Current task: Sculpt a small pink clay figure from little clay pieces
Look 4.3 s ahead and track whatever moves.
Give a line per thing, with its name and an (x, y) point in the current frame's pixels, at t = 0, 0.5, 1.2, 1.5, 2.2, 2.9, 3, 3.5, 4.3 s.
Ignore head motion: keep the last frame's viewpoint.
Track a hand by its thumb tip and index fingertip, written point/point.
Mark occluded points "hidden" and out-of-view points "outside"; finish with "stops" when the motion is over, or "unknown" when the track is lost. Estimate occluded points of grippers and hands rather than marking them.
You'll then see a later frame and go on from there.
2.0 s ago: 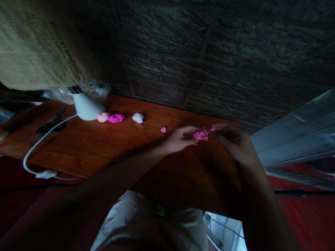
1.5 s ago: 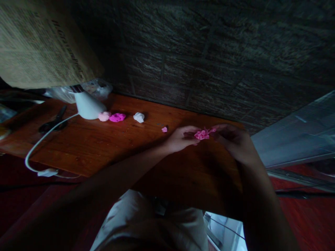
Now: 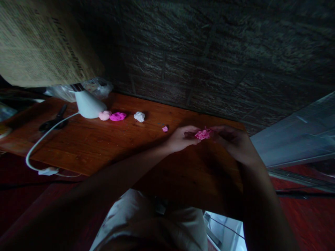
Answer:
left hand: (200, 143)/(203, 133) (200, 143)/(202, 134) (200, 142)/(201, 133) (199, 142)/(200, 131) (198, 139)/(200, 132) (199, 138)/(199, 131) stops
right hand: (210, 135)/(207, 131) (210, 136)/(207, 134) (209, 138)/(206, 130) (210, 136)/(207, 130) (204, 134)/(201, 131) (200, 136)/(202, 126) (200, 135)/(201, 127) (200, 134)/(199, 128) (197, 135)/(195, 131)

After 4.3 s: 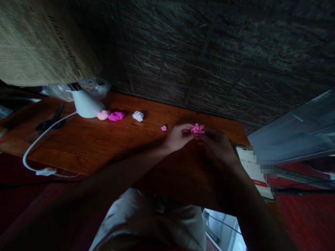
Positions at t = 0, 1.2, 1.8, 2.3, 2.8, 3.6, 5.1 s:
pink clay figure: (197, 130) (197, 130) (196, 130) (197, 130) (196, 129) (200, 134) (206, 134)
small pink clay piece: (163, 128) (163, 128) (163, 128) (163, 128) (163, 128) (163, 128) (181, 125)
left hand: (196, 135)/(199, 129) (195, 136)/(198, 129) (194, 135)/(197, 129) (195, 135)/(197, 129) (195, 135)/(197, 129) (196, 138)/(199, 134) (179, 129)/(182, 126)
right hand: (196, 134)/(194, 131) (201, 131)/(200, 127) (201, 131)/(203, 127) (199, 130)/(199, 131) (197, 135)/(200, 128) (198, 142)/(196, 136) (213, 141)/(217, 139)

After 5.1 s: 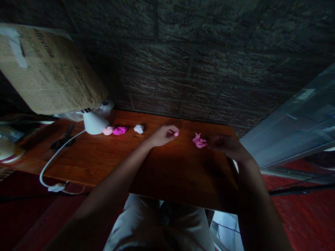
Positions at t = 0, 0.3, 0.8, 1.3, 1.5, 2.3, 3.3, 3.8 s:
small pink clay piece: (176, 134) (185, 137) (181, 140) (181, 138) (181, 136) (183, 140) stops
left hand: (176, 137)/(179, 135) (185, 140)/(187, 135) (180, 144)/(183, 140) (182, 143)/(183, 137) (183, 142)/(183, 138) (181, 144)/(185, 141) (181, 145)/(182, 143) (182, 146)/(182, 144)
right hand: (206, 145)/(210, 143) (193, 137)/(191, 136) (181, 139)/(179, 149) (183, 136)/(180, 145) (185, 136)/(181, 146) (181, 143)/(178, 144) (182, 142)/(179, 141) (183, 144)/(180, 144)

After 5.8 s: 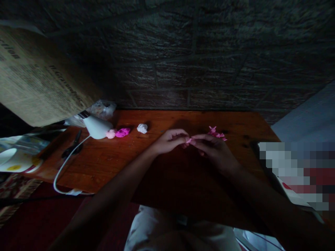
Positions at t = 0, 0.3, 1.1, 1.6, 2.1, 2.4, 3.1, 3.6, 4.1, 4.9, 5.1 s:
left hand: (191, 139)/(189, 142) (191, 140)/(192, 140) (179, 131)/(178, 137) (177, 137)/(181, 135) (193, 147)/(195, 135) (194, 146)/(196, 141) (192, 144)/(195, 143) (193, 145)/(197, 142) (192, 142)/(193, 142) (191, 140)/(195, 137) (192, 142)/(196, 137)
right hand: (191, 141)/(189, 140) (192, 144)/(187, 138) (194, 140)/(191, 137) (187, 147)/(186, 145) (193, 139)/(195, 151) (192, 139)/(190, 146) (191, 143)/(192, 145) (190, 142)/(189, 144) (191, 141)/(189, 143) (191, 140)/(190, 140) (193, 139)/(191, 140)

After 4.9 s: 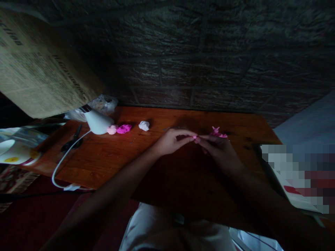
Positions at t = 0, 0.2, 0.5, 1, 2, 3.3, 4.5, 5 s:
small pink clay piece: (196, 138) (197, 136) (197, 136) (195, 140) (199, 136) (197, 139) (191, 130) (194, 136)
left hand: (194, 139)/(198, 136) (195, 141)/(199, 136) (196, 138)/(198, 136) (194, 139)/(195, 141) (197, 138)/(199, 137) (195, 140)/(198, 141) (193, 133)/(192, 132) (195, 140)/(194, 139)
right hand: (195, 138)/(192, 139) (196, 137)/(193, 139) (195, 138)/(193, 139) (192, 141)/(192, 143) (197, 137)/(195, 142) (196, 140)/(197, 144) (196, 147)/(193, 145) (196, 140)/(193, 141)

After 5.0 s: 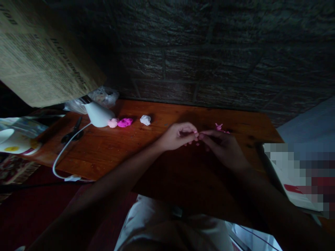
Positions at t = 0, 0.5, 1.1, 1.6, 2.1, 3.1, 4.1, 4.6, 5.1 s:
left hand: (198, 136)/(197, 136) (201, 135)/(195, 134) (199, 132)/(198, 132) (201, 131)/(198, 133) (200, 129)/(196, 131) (201, 129)/(210, 131) (204, 135)/(205, 136) (201, 130)/(195, 132) (201, 133)/(193, 134)

